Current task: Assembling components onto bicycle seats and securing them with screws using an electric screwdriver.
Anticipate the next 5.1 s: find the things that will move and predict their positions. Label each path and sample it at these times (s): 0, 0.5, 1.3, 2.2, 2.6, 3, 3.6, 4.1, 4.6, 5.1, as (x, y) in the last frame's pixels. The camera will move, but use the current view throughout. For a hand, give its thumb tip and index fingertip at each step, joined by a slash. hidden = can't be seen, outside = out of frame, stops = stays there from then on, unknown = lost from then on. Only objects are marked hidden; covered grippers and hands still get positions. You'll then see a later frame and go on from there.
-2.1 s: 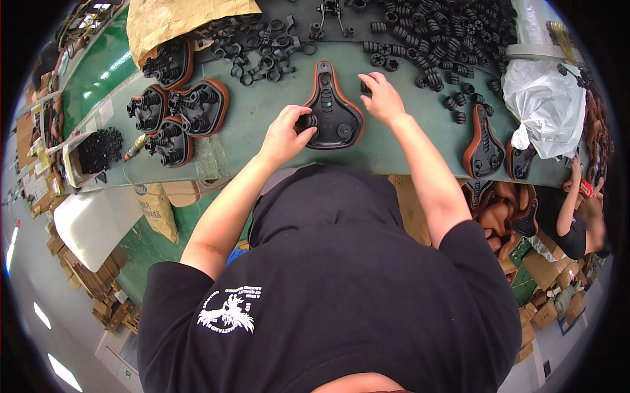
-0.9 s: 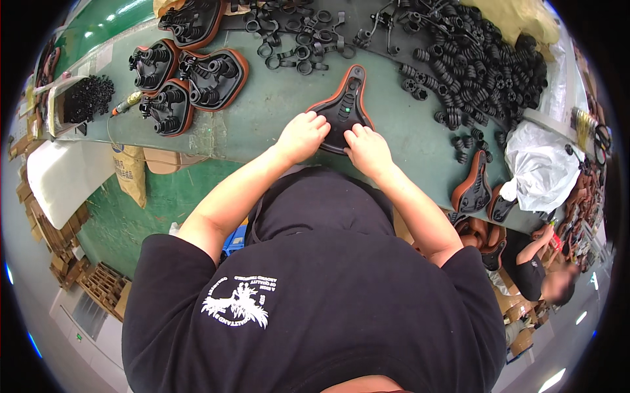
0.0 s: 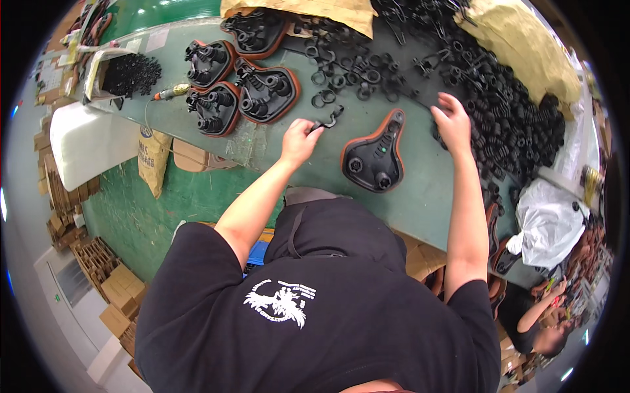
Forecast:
brown bicycle saddle with black base: (375, 157) (375, 157) (375, 157) (375, 157) (375, 157) (379, 157) (381, 152) (377, 154) (265, 78) (227, 56)
black double-ring bracket: (327, 119) (314, 141) (317, 143) (360, 155) (367, 170) (370, 174) hidden hidden hidden hidden
black metal saddle rail with clamp: hidden (418, 78) (417, 68) (418, 188) (419, 185) (419, 159) (387, 144) (383, 150) (272, 70) (225, 50)
left hand: (320, 131)/(314, 130) (311, 156)/(292, 136) (318, 151)/(318, 163) (344, 157)/(348, 138) (349, 175)/(362, 161) (351, 174)/(364, 159) (380, 150)/(365, 126) (355, 131)/(348, 123) (276, 109)/(278, 98) (230, 66)/(235, 64)
right hand: (433, 109)/(439, 96) (399, 82)/(407, 74) (399, 74)/(404, 63) (429, 203)/(429, 205) (410, 196)/(429, 180) (418, 147)/(413, 155) (368, 154)/(404, 137) (379, 164)/(409, 142) (289, 107)/(301, 76) (253, 293)/(231, 267)

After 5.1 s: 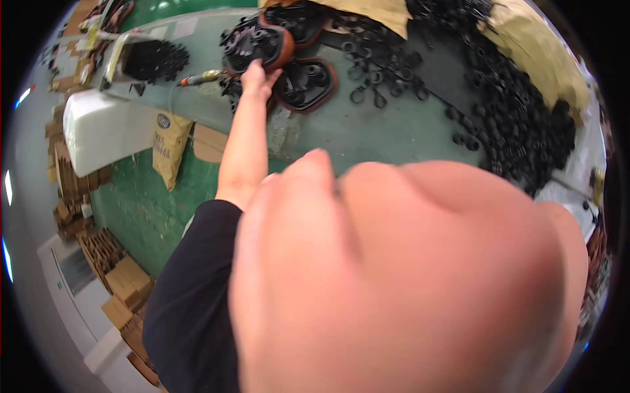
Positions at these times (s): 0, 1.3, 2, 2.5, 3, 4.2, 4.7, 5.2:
brown bicycle saddle with black base: (499, 237) (499, 237) (444, 216) (405, 158) (434, 187) (425, 176) stops
brown bicycle saddle with black base: hidden (521, 257) (492, 245) (459, 212) (449, 209) stops
brown bicycle saddle with black base: hidden (468, 325) (468, 325) (468, 325) (468, 325) (452, 313) stops
left hand: (259, 58)/(263, 57) (472, 240)/(470, 220) (417, 197)/(429, 184) (375, 147)/(380, 131) (427, 182)/(439, 167) (436, 261)/(438, 261) (427, 262)/(428, 258) (436, 268)/(437, 264)
right hand: (336, 259)/(319, 225) (505, 252)/(513, 254) (463, 246)/(470, 244) (421, 222)/(428, 211) (449, 295)/(457, 298) (450, 305)/(448, 325) stops

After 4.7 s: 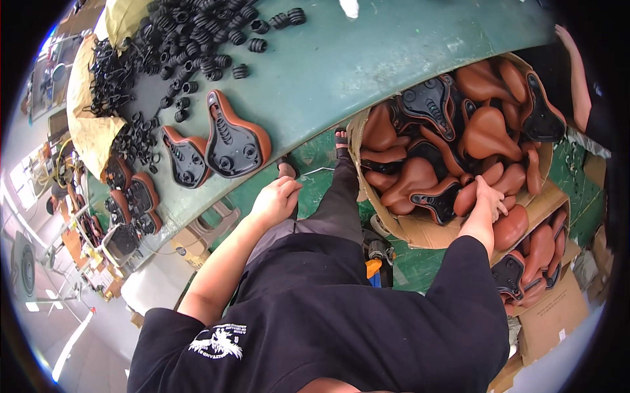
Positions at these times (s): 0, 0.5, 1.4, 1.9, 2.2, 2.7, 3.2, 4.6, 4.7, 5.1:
brown bicycle saddle with black base: (442, 150) (442, 150) (442, 150) (410, 129) (397, 125) (327, 118) (301, 88) (272, 90) stops
brown bicycle saddle with black base: (474, 191) (478, 197) (471, 189) (428, 164) (422, 160) (438, 125) (387, 172) (360, 52) (371, 53) (371, 53)
left hand: (297, 193)/(298, 188) (324, 185)/(326, 178) (402, 192)/(409, 177) (399, 140)/(408, 107) (396, 135)/(400, 117) (304, 101)/(305, 88) (273, 89)/(256, 75) (350, 78)/(330, 56) (338, 88)/(322, 65) (241, 172)/(236, 159)
right hand: (478, 178)/(503, 199) (477, 185)/(505, 203) (478, 202)/(501, 207) (438, 152)/(459, 149) (425, 140)/(449, 133) (461, 112)/(464, 107) (395, 127)/(404, 106) (388, 102)/(401, 98) (390, 97)/(397, 85) (415, 120)/(423, 109)

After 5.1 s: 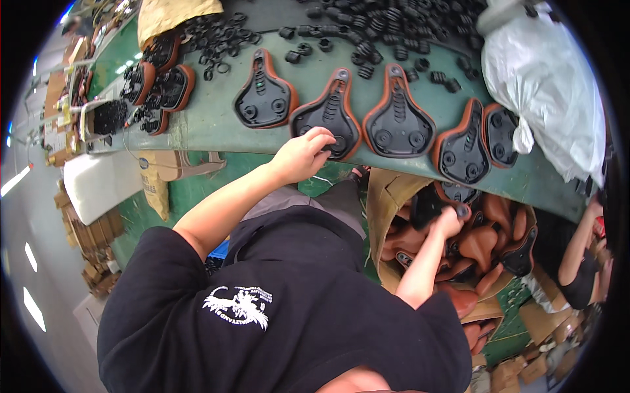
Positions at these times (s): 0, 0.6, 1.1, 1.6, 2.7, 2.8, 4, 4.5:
brown bicycle saddle with black base: (436, 206) (225, 137) (236, 113) (212, 114) (223, 106) stops
black ribbed rubber spring: hidden hidden (284, 56) (209, 85) hidden hidden (201, 119) (201, 119)
black ribbed rubber spring: hidden hidden (304, 48) (225, 84) hidden hidden (221, 118) (221, 118)
black double-ring bracket: hidden hidden hidden hidden hidden hidden (224, 73) (215, 91)
black metal saddle rail with clamp: hidden hidden hidden hidden hidden hidden outside (229, 21)
left hand: (326, 154)/(331, 141) (215, 143)/(213, 123) (222, 109)/(219, 104) (208, 86)/(223, 94) (223, 134)/(216, 125) (223, 132)/(216, 123) (224, 83)/(217, 74) (207, 103)/(209, 103)
right hand: (446, 203)/(455, 199) (229, 123)/(233, 110) (300, 71)/(304, 54) (222, 92)/(224, 73) (228, 130)/(225, 123) (227, 129)/(224, 121) outside (264, 11)/(275, 13)

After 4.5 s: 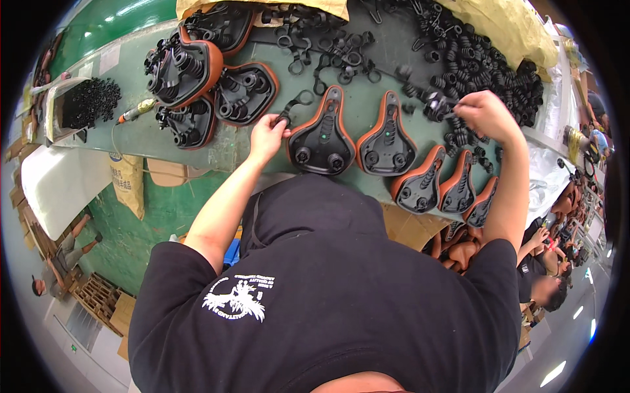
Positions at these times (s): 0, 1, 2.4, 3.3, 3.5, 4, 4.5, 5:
brown bicycle saddle with black base: (386, 142) (386, 142) (386, 142) (360, 135) (335, 131) (341, 136) (341, 136) (332, 134)
brown bicycle saddle with black base: (323, 140) (323, 140) (323, 130) (237, 147) stops
black double-ring bracket: (294, 107) (270, 127) hidden hidden hidden hidden hidden hidden
black metal saddle rail with clamp: (436, 104) (368, 133) (327, 117) (252, 140) (238, 146) stops
black ribbed rubber spring: hidden hidden hidden (408, 89) (408, 89) (378, 99) (322, 126) hidden
black ribbed rubber spring: hidden hidden hidden (423, 95) (423, 95) (423, 95) (394, 106) (346, 157)
left hand: (282, 120)/(282, 119) (257, 150)/(248, 137) (320, 115)/(309, 108) (297, 133)/(291, 122) (326, 123)/(317, 107) (376, 106)/(371, 94) (323, 134)/(328, 118) (318, 160)/(319, 154)
right hand: (456, 110)/(461, 118) (360, 133)/(377, 115) (313, 126)/(338, 106) (375, 131)/(382, 126) (383, 97)/(388, 92) (373, 108)/(381, 85) (390, 113)/(394, 97) (343, 167)/(344, 151)

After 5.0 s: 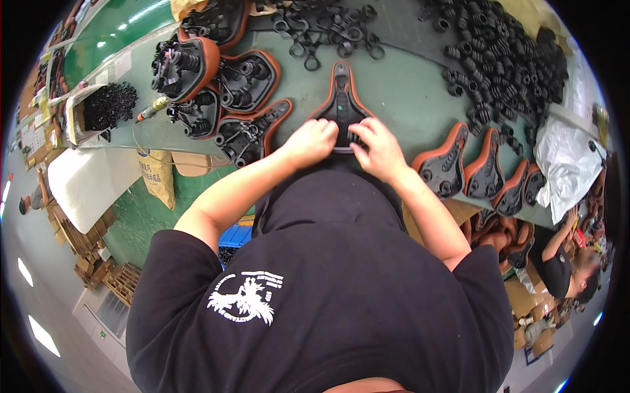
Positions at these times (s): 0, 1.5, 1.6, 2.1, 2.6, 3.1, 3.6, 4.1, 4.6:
brown bicycle saddle with black base: (341, 113) (350, 114) (350, 114) (350, 114) (352, 108) (352, 108) (344, 100) (331, 102) (235, 102)
black double-ring bracket: hidden (314, 62) (318, 72) (316, 88) (349, 127) hidden hidden hidden hidden
black metal saddle rail with clamp: hidden (437, 15) (442, 20) (411, 120) (419, 103) (351, 96) (344, 93) (330, 97) (239, 93)
left hand: (329, 142)/(330, 135) (312, 78)/(306, 81) (310, 80)/(304, 73) (306, 77)/(307, 73) (330, 133)/(334, 112) (328, 137)/(331, 117) (341, 99)/(329, 86) (298, 110)/(307, 109) (228, 140)/(227, 133)
right hand: (354, 148)/(353, 130) outside/(442, 7) outside/(453, 8) (419, 123)/(407, 110) (411, 108)/(430, 106) (339, 102)/(364, 91) (339, 106)/(365, 91) (335, 118)/(353, 108) (232, 137)/(257, 101)

